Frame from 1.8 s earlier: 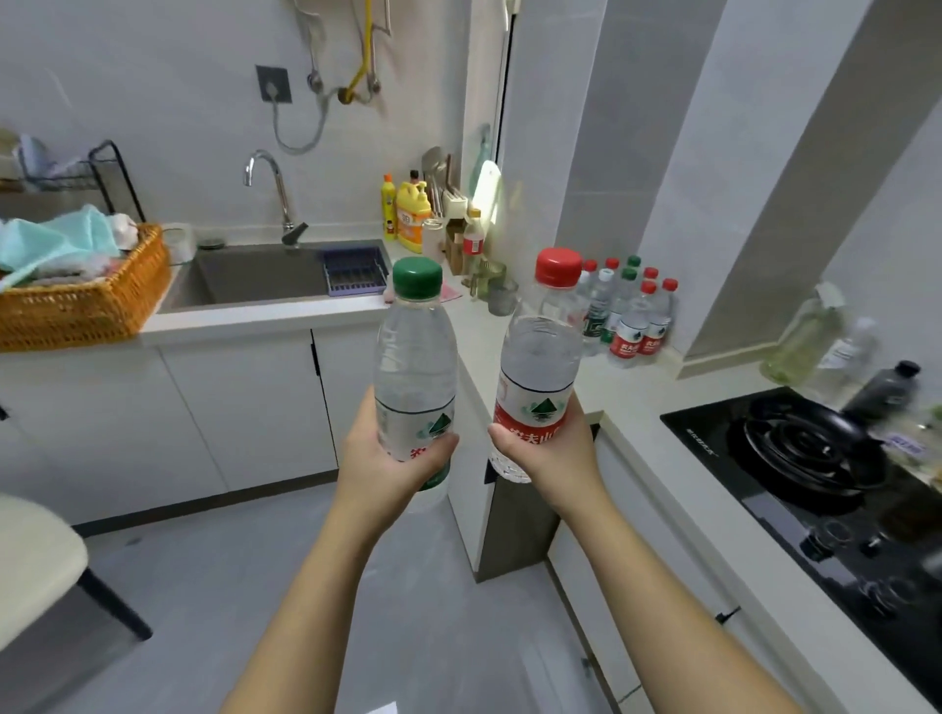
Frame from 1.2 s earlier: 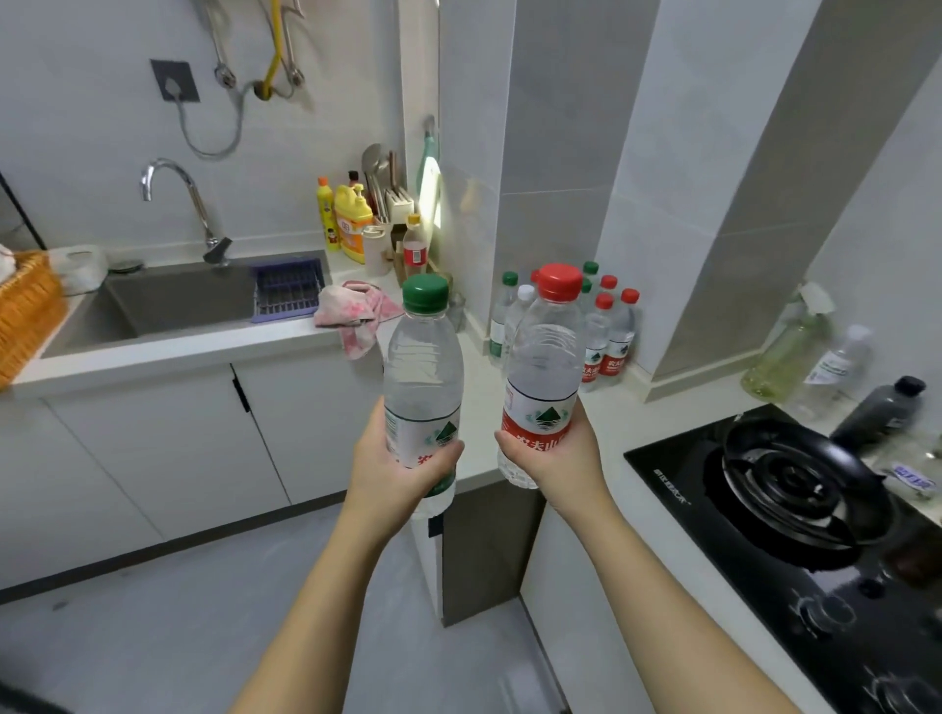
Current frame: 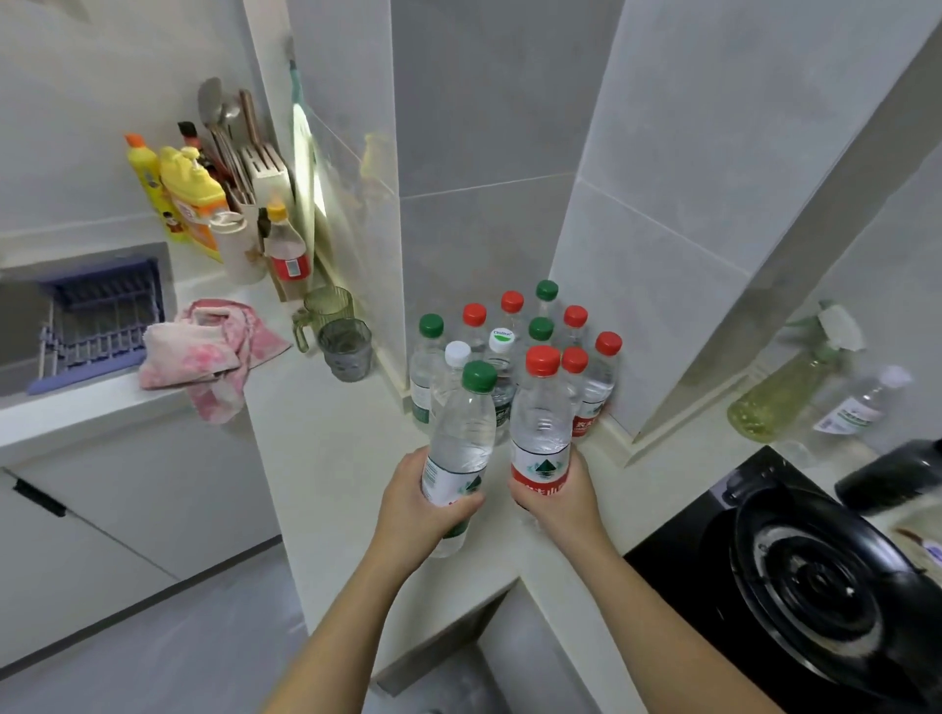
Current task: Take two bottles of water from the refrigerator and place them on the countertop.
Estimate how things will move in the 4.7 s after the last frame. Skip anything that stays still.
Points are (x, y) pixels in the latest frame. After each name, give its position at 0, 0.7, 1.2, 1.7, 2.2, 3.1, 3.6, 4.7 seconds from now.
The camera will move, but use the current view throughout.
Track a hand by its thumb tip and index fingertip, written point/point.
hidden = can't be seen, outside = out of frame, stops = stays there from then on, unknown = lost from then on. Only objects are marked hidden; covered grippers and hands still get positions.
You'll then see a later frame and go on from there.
small green-capped water bottle: (459, 456) (467, 464) (467, 483) (470, 458) (475, 439) (482, 442) (482, 436) (478, 447)
small red-capped water bottle: (540, 434) (536, 462) (540, 474) (522, 443) (518, 429) (529, 424) (531, 427) (508, 429)
left hand: (480, 500)/(457, 461) (490, 507)/(468, 466) (482, 524)/(458, 484) (482, 497)/(447, 454) (491, 478)/(446, 423) (433, 384)/(423, 385) (435, 387)/(418, 387) (503, 343)/(485, 302)
right hand: (508, 482)/(530, 459) (506, 491)/(533, 466) (514, 511)/(546, 484) (513, 489)/(533, 469) (504, 474)/(529, 471) (552, 424)/(586, 413) (572, 421)/(601, 410) (555, 318)/(567, 284)

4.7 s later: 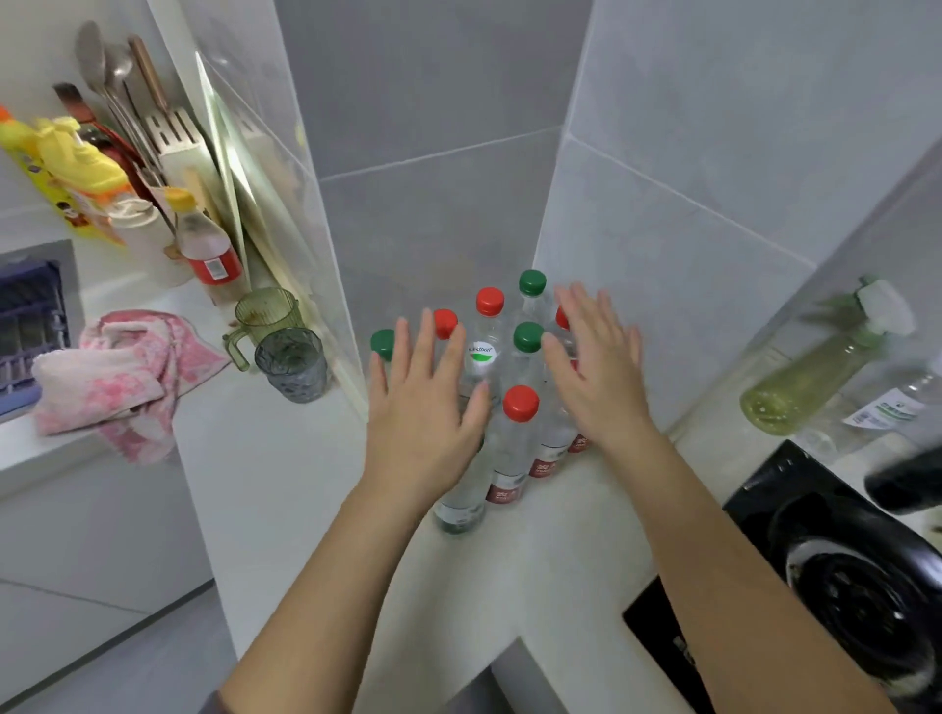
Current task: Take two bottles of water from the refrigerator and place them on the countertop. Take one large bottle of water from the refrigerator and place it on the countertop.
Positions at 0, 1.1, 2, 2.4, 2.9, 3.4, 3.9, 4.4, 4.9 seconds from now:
left hand: (482, 373)/(454, 315) (495, 627)/(410, 510) unknown
right hand: (548, 330)/(560, 281) (559, 538)/(553, 435) unknown

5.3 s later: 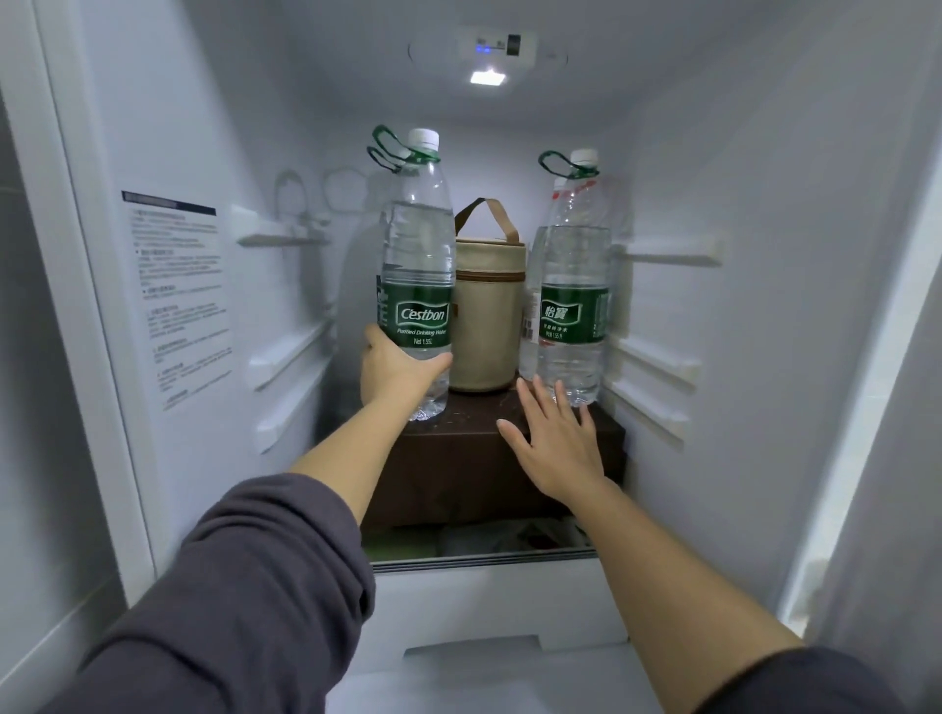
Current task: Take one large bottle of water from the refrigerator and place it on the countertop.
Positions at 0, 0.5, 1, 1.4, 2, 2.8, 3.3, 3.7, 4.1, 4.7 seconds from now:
large water bottle with green label and handle: (417, 280) (416, 287) (418, 284) (436, 284) (504, 296) (709, 400) hidden hidden hidden hidden
left hand: (447, 352)/(389, 335) (449, 368)/(395, 346) (450, 371)/(392, 346) (462, 380)/(400, 335) (477, 411)/(421, 323) (588, 541)/(521, 395) outside outside unknown
right hand: (502, 416)/(521, 377) (503, 417)/(522, 380) (406, 179)/(476, 185) (406, 182)/(454, 186) (531, 191)/(540, 192) (879, 183)/(835, 212) unknown

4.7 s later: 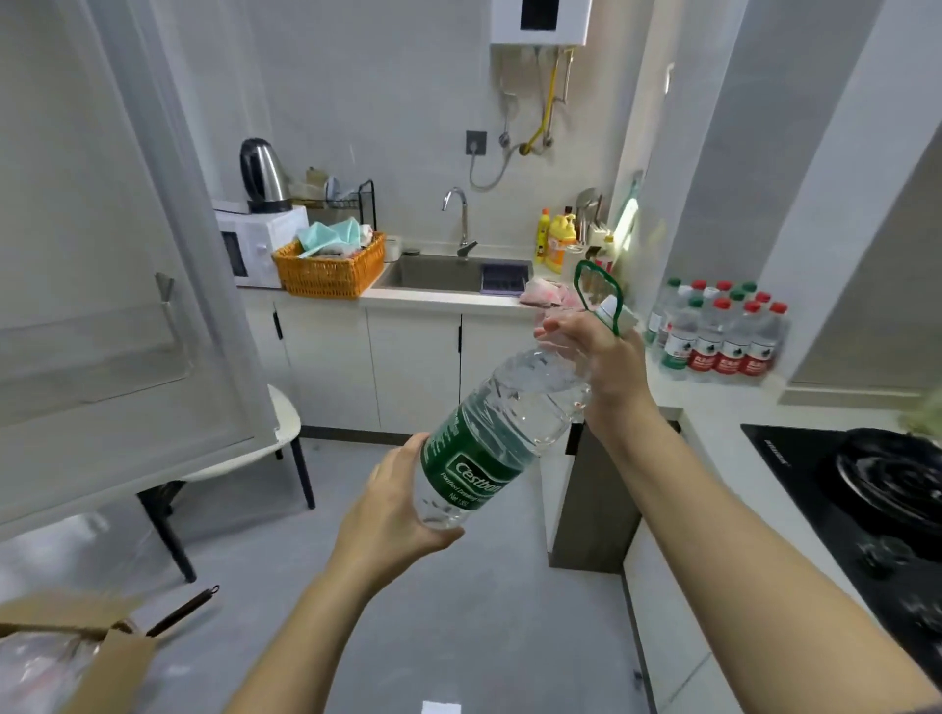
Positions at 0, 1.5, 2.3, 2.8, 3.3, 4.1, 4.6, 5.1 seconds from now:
large water bottle with green label and handle: (508, 423) (690, 332) (728, 340) (772, 346) (785, 347) stops
left hand: (465, 529)/(432, 429) (661, 375)/(652, 343) (730, 377)/(711, 356) (764, 392)/(745, 367) (774, 392)/(749, 374) (763, 389)/(744, 374) (746, 390)/(723, 365) (661, 355)/(644, 321)
right hand: (555, 323)/(547, 325) (712, 279)/(715, 282) (728, 292)/(736, 290) (774, 293)/(783, 288) (786, 296)/(793, 292) (785, 286)/(796, 292) (782, 323)/(820, 305) (695, 348)/(715, 317)

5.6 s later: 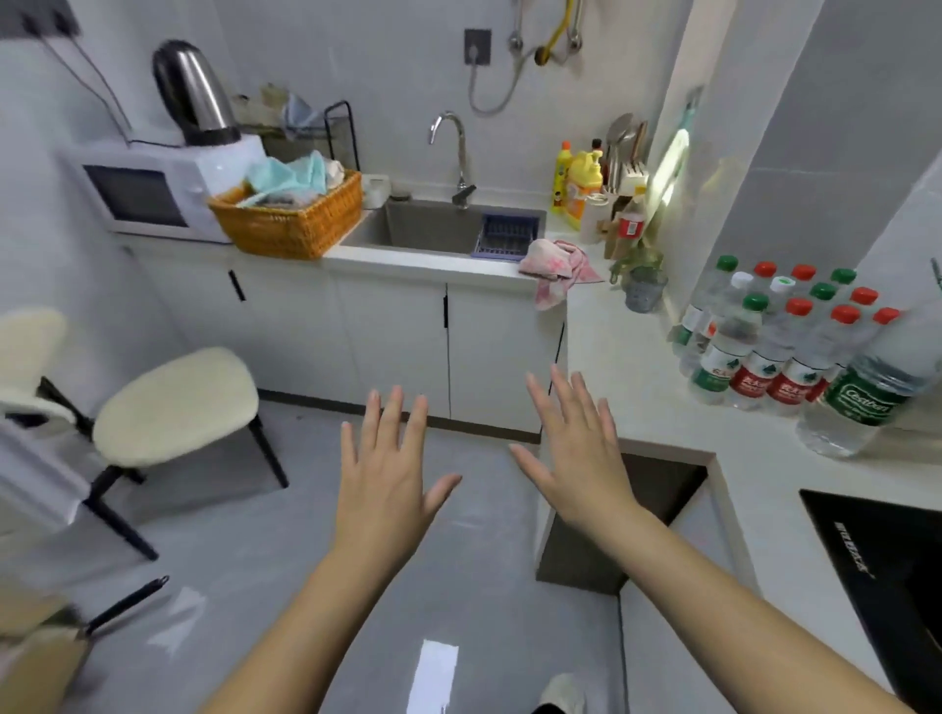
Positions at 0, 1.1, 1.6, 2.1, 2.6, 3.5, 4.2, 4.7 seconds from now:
left hand: (460, 469)/(418, 396) outside unknown
right hand: (511, 440)/(532, 371) outside outside unknown

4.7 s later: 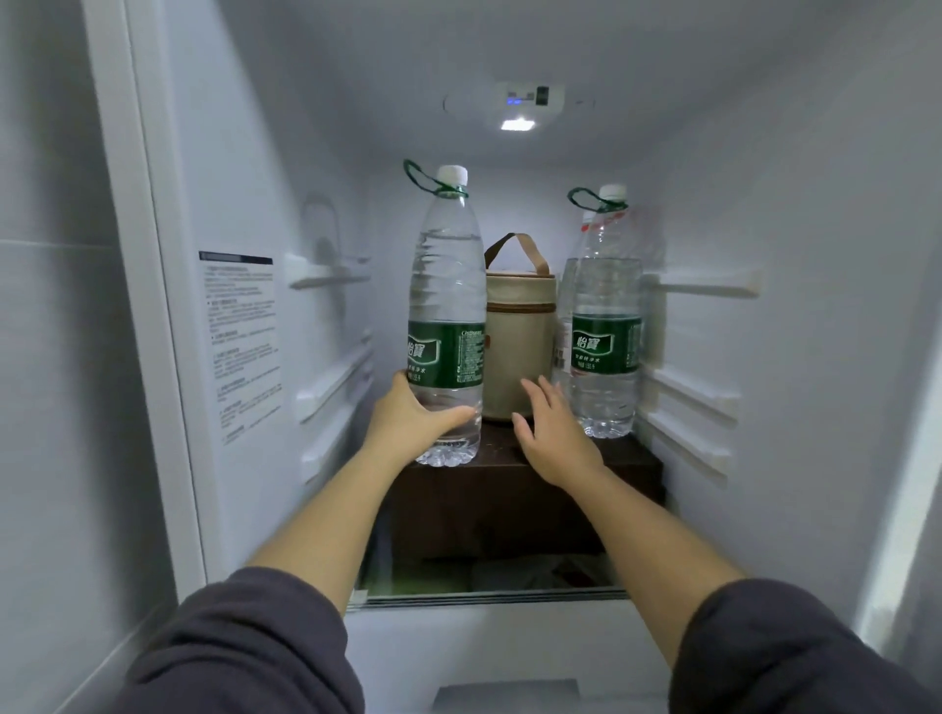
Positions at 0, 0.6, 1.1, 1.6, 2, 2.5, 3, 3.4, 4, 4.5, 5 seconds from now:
large water bottle with green label and handle: (446, 321) (443, 324) (462, 316) (483, 319) (505, 333) (584, 397) outside hidden hidden hidden hidden
left hand: (475, 410)/(427, 377) (475, 412)/(428, 378) (490, 423)/(435, 360) (493, 435)/(447, 367) (501, 441)/(467, 380) (543, 500)/(494, 402) outside/(569, 606) outside outside unknown
right hand: (515, 412)/(525, 377) (446, 212)/(495, 207) (447, 216)/(480, 203) (482, 202)/(500, 206) (534, 228)/(525, 225) (646, 257)/(639, 253) unknown

